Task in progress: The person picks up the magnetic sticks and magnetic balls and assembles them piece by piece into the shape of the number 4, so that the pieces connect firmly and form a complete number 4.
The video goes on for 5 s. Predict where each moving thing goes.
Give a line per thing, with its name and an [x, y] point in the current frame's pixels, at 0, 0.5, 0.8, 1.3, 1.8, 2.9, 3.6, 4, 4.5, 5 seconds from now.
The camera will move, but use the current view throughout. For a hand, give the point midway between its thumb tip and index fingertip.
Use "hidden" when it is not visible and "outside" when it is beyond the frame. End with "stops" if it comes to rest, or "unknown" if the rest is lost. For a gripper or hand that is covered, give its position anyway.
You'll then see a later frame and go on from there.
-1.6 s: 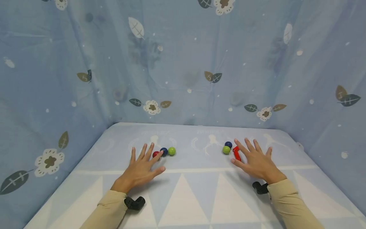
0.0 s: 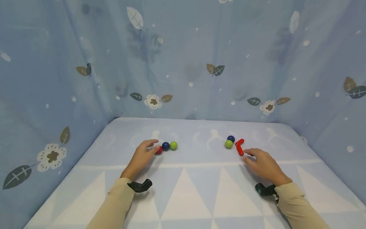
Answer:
red magnetic ball: [158, 150] [158, 150] [159, 149] [158, 149] [160, 151] [169, 152] [170, 153] [182, 155] [185, 158] [185, 158]
red magnetic stick: [246, 159] [246, 159] [248, 159] [247, 158] [242, 158] [236, 162] [217, 149] [213, 153] [212, 153] [208, 155]
left hand: [157, 143] [157, 146] [158, 147] [158, 149] [160, 151] [168, 153] [171, 154] [181, 156] [184, 158] [184, 158]
right hand: [242, 155] [244, 158] [244, 160] [243, 160] [239, 157] [234, 162] [216, 149] [211, 152] [209, 154] [205, 155]

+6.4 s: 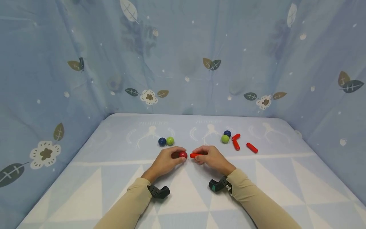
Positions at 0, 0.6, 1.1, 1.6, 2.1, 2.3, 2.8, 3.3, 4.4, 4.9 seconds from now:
right hand: [192, 157] [191, 157] [190, 157] [191, 156] [192, 155] [193, 155] [194, 156] [195, 156] [220, 138] [225, 136]

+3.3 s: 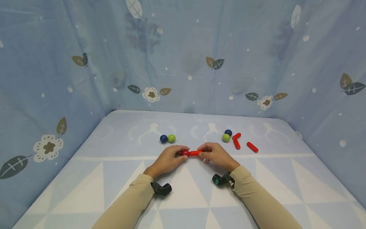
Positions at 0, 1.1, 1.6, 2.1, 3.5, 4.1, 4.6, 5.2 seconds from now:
green magnetic ball: [226, 137] [226, 137] [226, 137] [226, 137] [225, 139] [223, 136] [219, 140] [211, 151]
right hand: [197, 154] [222, 137] [227, 135] [226, 134] [223, 139] [221, 135] [216, 140] [208, 151]

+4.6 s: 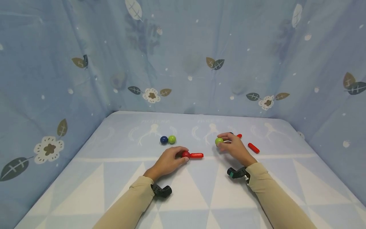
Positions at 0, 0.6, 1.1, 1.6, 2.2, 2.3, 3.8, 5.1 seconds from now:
red magnetic stick: [197, 156] [196, 155] [196, 154] [196, 154] [196, 153] [196, 153] [190, 148] [189, 147]
green magnetic ball: [219, 141] [211, 152] [207, 154] [207, 153] [206, 150] [205, 149] [193, 141] [190, 140]
right hand: [216, 141] [208, 152] [205, 155] [204, 153] [208, 150] [208, 150] [236, 137] [234, 144]

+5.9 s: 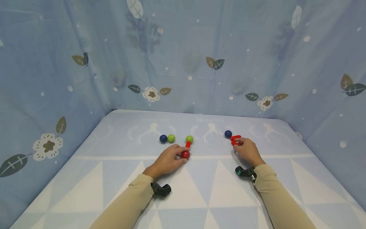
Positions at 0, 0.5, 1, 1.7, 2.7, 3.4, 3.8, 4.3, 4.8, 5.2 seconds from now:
red magnetic stick: [236, 143] [235, 144] [234, 144] [228, 145] [215, 148] [208, 151] [203, 154] [199, 155] stops
right hand: [234, 144] [233, 146] [231, 145] [225, 145] [212, 149] [205, 153] [199, 155] [195, 156] stops

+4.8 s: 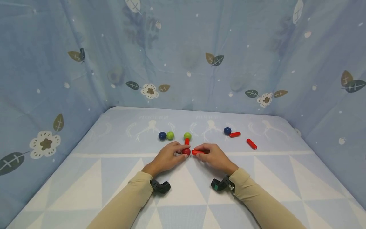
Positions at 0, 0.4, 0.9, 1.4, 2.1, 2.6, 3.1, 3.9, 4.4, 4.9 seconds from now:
right hand: [193, 154] [193, 153] [193, 153] [195, 152] [198, 152] [198, 152] [199, 152] [204, 149] [209, 144] [216, 141]

